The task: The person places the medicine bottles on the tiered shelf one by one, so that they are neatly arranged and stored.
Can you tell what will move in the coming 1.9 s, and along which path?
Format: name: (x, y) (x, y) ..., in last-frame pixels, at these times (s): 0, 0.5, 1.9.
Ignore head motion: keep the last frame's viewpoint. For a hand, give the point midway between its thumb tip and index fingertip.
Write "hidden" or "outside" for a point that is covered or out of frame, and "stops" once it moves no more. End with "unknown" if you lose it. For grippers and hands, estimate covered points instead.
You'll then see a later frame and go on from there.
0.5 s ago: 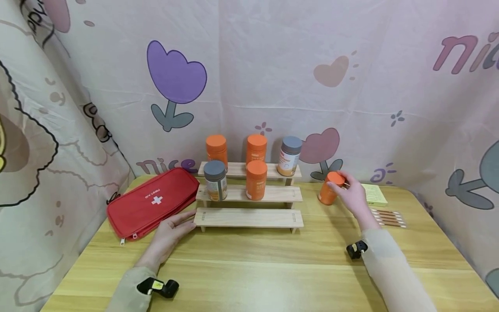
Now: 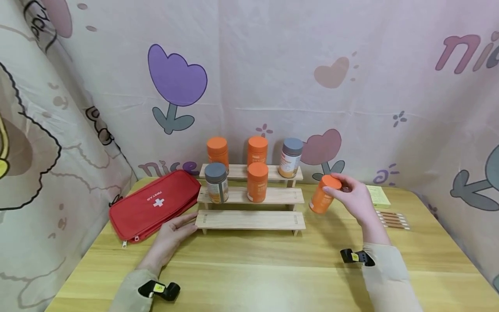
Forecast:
orange medicine bottle: (324, 194) (311, 184) (291, 185)
right hand: (325, 181) (311, 173) unknown

